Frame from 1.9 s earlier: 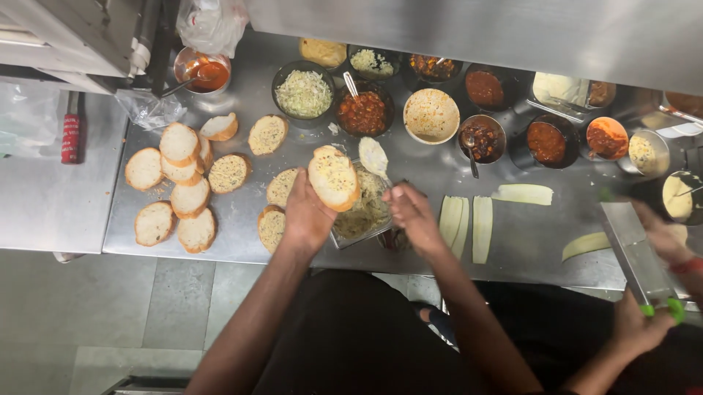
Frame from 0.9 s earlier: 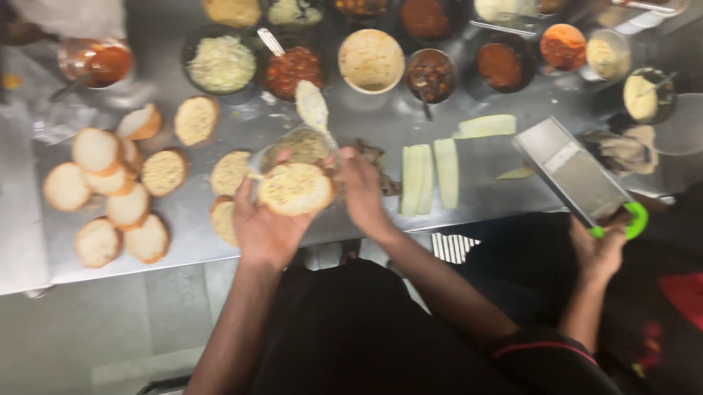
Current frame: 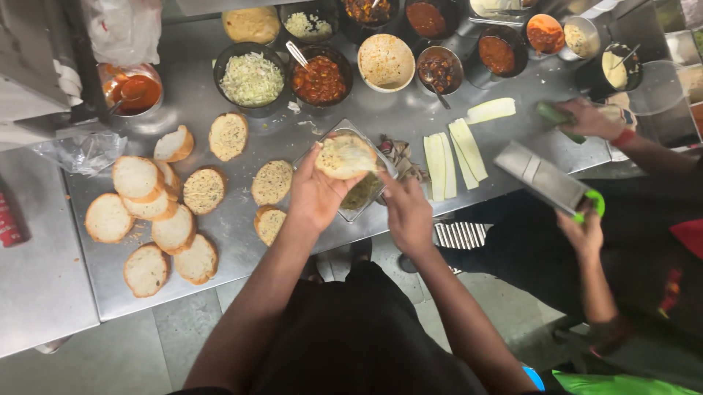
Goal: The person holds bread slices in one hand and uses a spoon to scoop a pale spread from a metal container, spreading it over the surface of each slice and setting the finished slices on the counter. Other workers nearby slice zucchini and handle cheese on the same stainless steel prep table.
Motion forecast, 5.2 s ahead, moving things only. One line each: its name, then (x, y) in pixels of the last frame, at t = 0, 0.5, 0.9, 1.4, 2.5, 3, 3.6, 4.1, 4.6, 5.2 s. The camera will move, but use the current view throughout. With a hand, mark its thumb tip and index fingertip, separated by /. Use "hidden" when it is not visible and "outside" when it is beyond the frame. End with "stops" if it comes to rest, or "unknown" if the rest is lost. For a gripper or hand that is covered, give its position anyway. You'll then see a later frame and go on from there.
metal spoon: (371, 167) (379, 156) (377, 125) (364, 133) (344, 182) (328, 187) (312, 197) (334, 156) (366, 172) (369, 180)
bread slice: (346, 157) (354, 161) (352, 163) (360, 181) (289, 190) (301, 201) (296, 205) (248, 216) (229, 185) (229, 185)
left hand: (316, 146)/(335, 137) (336, 169)/(339, 139) (373, 177)/(339, 148) (367, 180)/(339, 168) (257, 187)/(270, 171) (272, 186)/(289, 177) (268, 194)/(284, 183) (218, 216)/(232, 202) (186, 162)/(179, 155) (134, 182)/(81, 189)
right hand: (390, 191)/(385, 170) (395, 176)/(390, 162) (386, 158)/(380, 148) (380, 167)/(372, 154) (368, 193)/(360, 183) (354, 188)/(346, 180) (338, 192)/(328, 183) (355, 165)/(351, 157) (381, 176)/(376, 170) (378, 191)/(380, 187)

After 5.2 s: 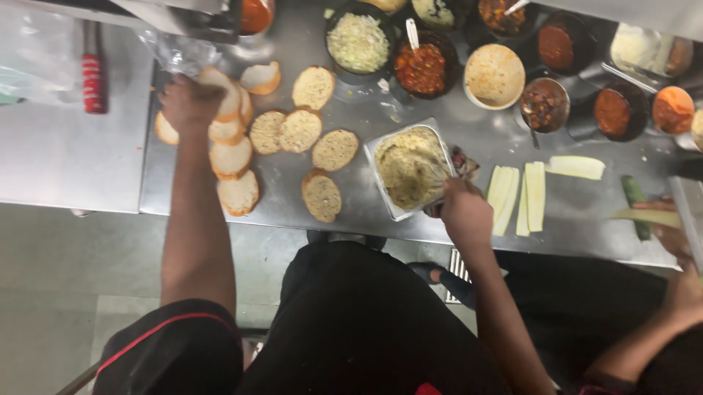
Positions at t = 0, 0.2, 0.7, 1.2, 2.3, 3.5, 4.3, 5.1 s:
metal spoon: (440, 178) (433, 176) (429, 180) (444, 166) (445, 171) (424, 169) (441, 169) (438, 184)
bread slice: (219, 93) (211, 78) (368, 182) (390, 176) (396, 179) (399, 156) (409, 149) (386, 145)
left hand: (226, 93)/(181, 81) (212, 74)/(191, 73) (360, 172)/(363, 163) (376, 169)/(378, 160) (386, 163)/(398, 166) (365, 123)/(410, 133) (376, 137)/(400, 122) (367, 129)/(396, 117)
right hand: (445, 191)/(448, 188) (436, 191)/(439, 191) (430, 188)/(436, 201) (473, 179)/(457, 187) (466, 186)/(461, 182) (440, 189)/(436, 187) (452, 194)/(441, 197) (456, 203)/(451, 201)

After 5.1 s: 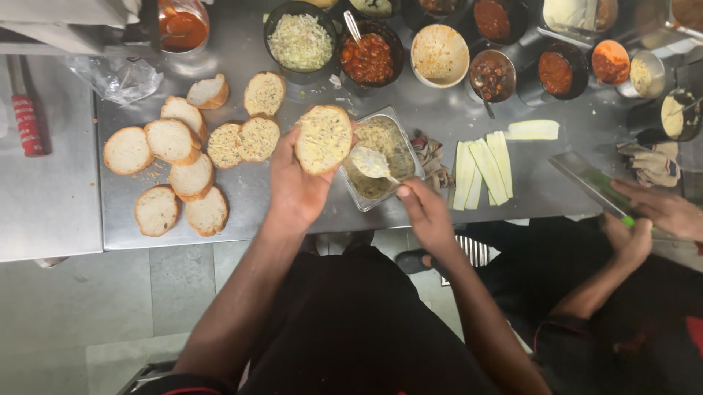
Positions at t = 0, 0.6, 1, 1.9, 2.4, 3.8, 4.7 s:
metal spoon: (383, 172) (372, 144) (384, 161) (393, 168) (378, 160) (390, 161) (383, 166)
bread slice: (324, 139) (333, 140) (329, 143) (316, 132) (322, 127) (217, 41) (217, 41)
bread slice: (171, 140) (171, 140) (171, 140) (171, 140) (171, 140) (168, 132) (286, 156)
left hand: (298, 125)/(327, 109) (303, 124)/(323, 105) (298, 113)/(333, 103) (283, 103)/(303, 91) (289, 101)/(306, 89) (169, 93)/(161, 83) (267, 143)/(274, 132)
right hand: (402, 189)/(399, 188) (397, 157)/(396, 157) (400, 178)/(398, 178) (405, 184)/(401, 186) (391, 178)/(390, 179) (396, 178)/(398, 177) (407, 182)/(395, 188)

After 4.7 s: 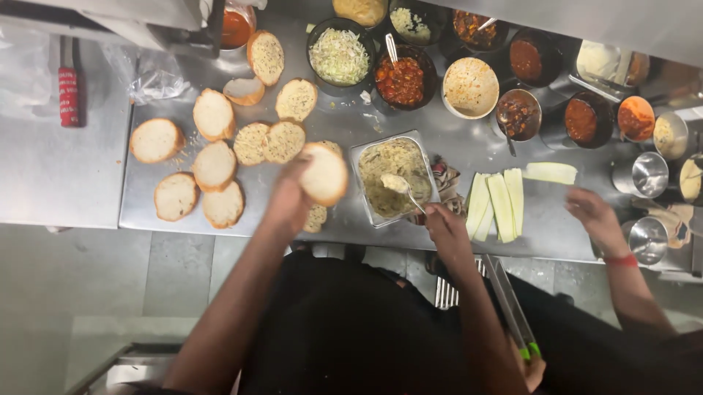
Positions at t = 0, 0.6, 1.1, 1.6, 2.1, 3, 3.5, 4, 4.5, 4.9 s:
metal spoon: (408, 193) (400, 200) (412, 191) (433, 194) (426, 184) (424, 187) (434, 166) (427, 183) (441, 198) (414, 189)
bread slice: (323, 173) (379, 202) (384, 213) (384, 189) (392, 173) (375, 168) (392, 170) (407, 160) (398, 162) (400, 169)
left hand: (304, 158)/(310, 149) (360, 177)/(375, 181) (371, 181)/(382, 193) (367, 173)/(376, 168) (355, 153)/(382, 149) (350, 151)/(382, 138) (364, 156)/(394, 136) (385, 148)/(409, 132) (377, 147)/(398, 132) (378, 144)/(402, 145)
right hand: (429, 211)/(417, 215) (428, 205)/(422, 209) (435, 199)/(432, 208) (455, 206)/(450, 216) (444, 196)/(435, 209) (443, 197)/(438, 211) (454, 182)/(444, 195) (446, 192)/(440, 208) (463, 210)/(456, 224) (438, 201)/(433, 214)

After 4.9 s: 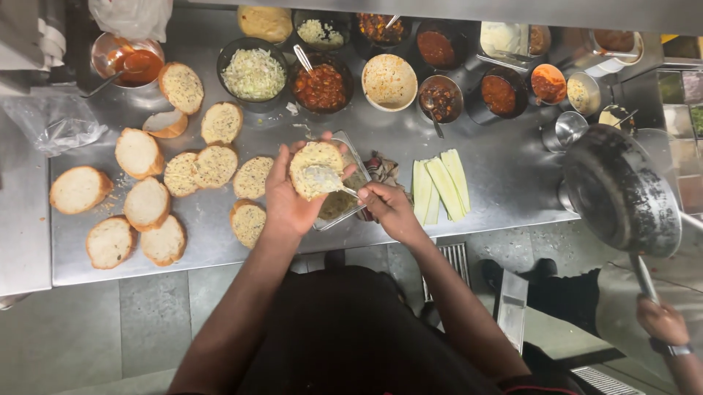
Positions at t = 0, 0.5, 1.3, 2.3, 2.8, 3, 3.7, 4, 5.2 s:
metal spoon: (337, 185) (327, 195) (366, 177) (326, 179) (303, 179) (289, 176) (322, 168) (314, 162) (307, 200)
bread slice: (316, 169) (302, 164) (289, 178) (265, 190) (182, 212) (188, 216) (166, 225) stops
bread slice: (139, 153) (139, 153) (139, 153) (139, 153) (139, 153) (139, 153) (127, 125) (107, 125) (260, 213)
left hand: (282, 147)/(304, 144) (274, 153)/(284, 135) (265, 160)/(285, 151) (245, 172)/(260, 165) (156, 194)/(169, 192) (182, 195)/(186, 191) (127, 131)/(97, 123) (91, 122)/(79, 127) (237, 212)/(244, 199)
right hand: (362, 193)/(362, 206) (350, 199)/(350, 212) (386, 189)/(382, 207) (348, 188)/(347, 200) (322, 185)/(326, 199) (309, 182)/(313, 197) (334, 174)/(335, 173) (320, 170)/(323, 163) (320, 199)/(315, 196)

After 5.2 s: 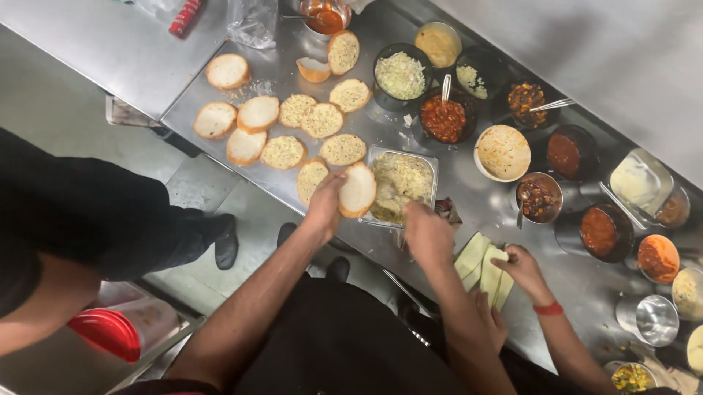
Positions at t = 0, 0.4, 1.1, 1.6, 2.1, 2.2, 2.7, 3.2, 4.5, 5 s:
metal spoon: (400, 205) (402, 208) (397, 212) (410, 187) (434, 189) (411, 194) (413, 201) (397, 209) (431, 209) (428, 180)
bread slice: (356, 190) (357, 180) (361, 187) (383, 185) (379, 193) (382, 194) (367, 199) (371, 194) (377, 175) (383, 154)
left hand: (343, 175)/(353, 170) (340, 170)/(351, 166) (344, 175)/(356, 170) (365, 169)/(383, 163) (365, 172)/(379, 171) (370, 172)/(382, 177) (364, 173)/(373, 184) (363, 167)/(376, 178) (362, 155)/(375, 160) (355, 140)/(373, 136)
right hand: (411, 212)/(409, 208) (424, 222)/(421, 230) (408, 213)/(415, 223) (430, 209)/(430, 208) (448, 204)/(444, 201) (430, 208)/(431, 203) (426, 219)/(424, 219) (407, 227)/(406, 229) (440, 227)/(433, 231) (434, 203)/(426, 210)

